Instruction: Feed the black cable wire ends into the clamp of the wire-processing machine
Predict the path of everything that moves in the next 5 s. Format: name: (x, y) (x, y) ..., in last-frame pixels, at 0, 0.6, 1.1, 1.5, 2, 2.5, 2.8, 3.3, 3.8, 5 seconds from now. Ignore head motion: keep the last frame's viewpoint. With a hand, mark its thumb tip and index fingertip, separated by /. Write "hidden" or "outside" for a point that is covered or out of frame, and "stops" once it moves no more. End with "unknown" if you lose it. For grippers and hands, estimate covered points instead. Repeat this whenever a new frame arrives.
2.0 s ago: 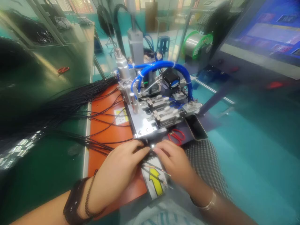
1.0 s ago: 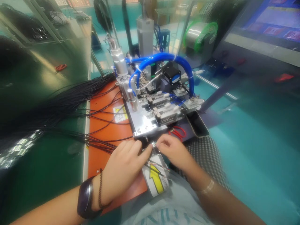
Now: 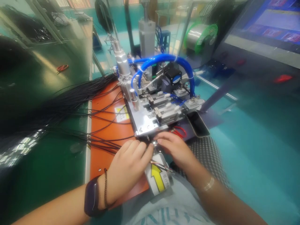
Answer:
small bunch of black cables: (100, 144) (102, 147) (99, 146) (98, 145) (96, 149) (96, 150) (96, 150) (97, 148) (100, 145) (102, 144)
left hand: (145, 154)/(151, 147) (133, 167)/(143, 151) (136, 166)/(141, 162) (136, 157)/(145, 146) (139, 162)/(146, 154) (143, 155)/(140, 161) (143, 156)/(139, 164) (140, 168)/(150, 155) (142, 155)/(151, 147) (142, 156)/(156, 144)
right hand: (158, 140)/(154, 140) (158, 140)/(160, 146) (162, 172)/(150, 175) (154, 160)/(145, 160) (158, 152)/(155, 152) (159, 148)/(157, 145) (151, 154)/(150, 159) (156, 151)/(151, 154) (158, 144)/(157, 149) (158, 140)/(157, 143)

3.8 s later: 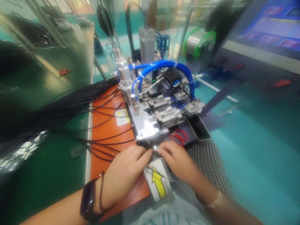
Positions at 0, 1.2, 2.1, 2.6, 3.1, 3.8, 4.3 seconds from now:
left hand: (143, 160)/(152, 152) (143, 161)/(157, 149) (140, 163)/(149, 156) (134, 175)/(144, 154) (133, 167)/(140, 160) (137, 162)/(144, 154) (134, 156)/(136, 159)
right hand: (159, 148)/(158, 153) (159, 144)/(157, 147) (158, 144)/(157, 148) (161, 146)/(160, 142) (150, 176)/(141, 176) (157, 154)/(155, 155) (163, 171)/(158, 170)

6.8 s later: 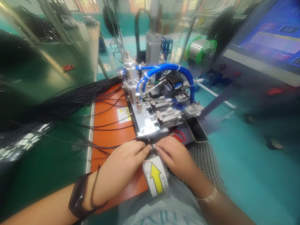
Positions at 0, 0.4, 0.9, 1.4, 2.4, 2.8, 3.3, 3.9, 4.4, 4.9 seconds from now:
small bunch of black cables: (100, 148) (101, 148) (102, 149) (103, 148) (100, 148) (99, 142) (97, 146) (97, 145) (100, 142) (100, 142)
left hand: (140, 155)/(151, 149) (142, 154)/(153, 148) (142, 154)/(154, 147) (145, 156)/(155, 148) (131, 169)/(139, 160) (135, 155)/(143, 150) (142, 155)/(144, 156) (139, 160)/(145, 161) (141, 152)/(151, 146) (144, 154)/(154, 147)
right hand: (157, 148)/(154, 150) (159, 146)/(159, 150) (159, 146)/(160, 148) (158, 143)/(155, 143) (155, 171)/(142, 174) (156, 154)/(150, 156) (153, 155)/(151, 157) (153, 152)/(148, 156) (158, 148)/(156, 150) (160, 146)/(160, 150)

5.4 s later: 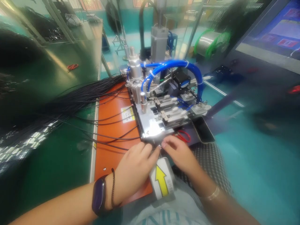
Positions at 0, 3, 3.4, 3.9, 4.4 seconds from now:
left hand: (148, 159)/(159, 148) (150, 151)/(155, 149) (151, 154)/(157, 147) (150, 156)/(158, 149) (148, 158)/(161, 148)

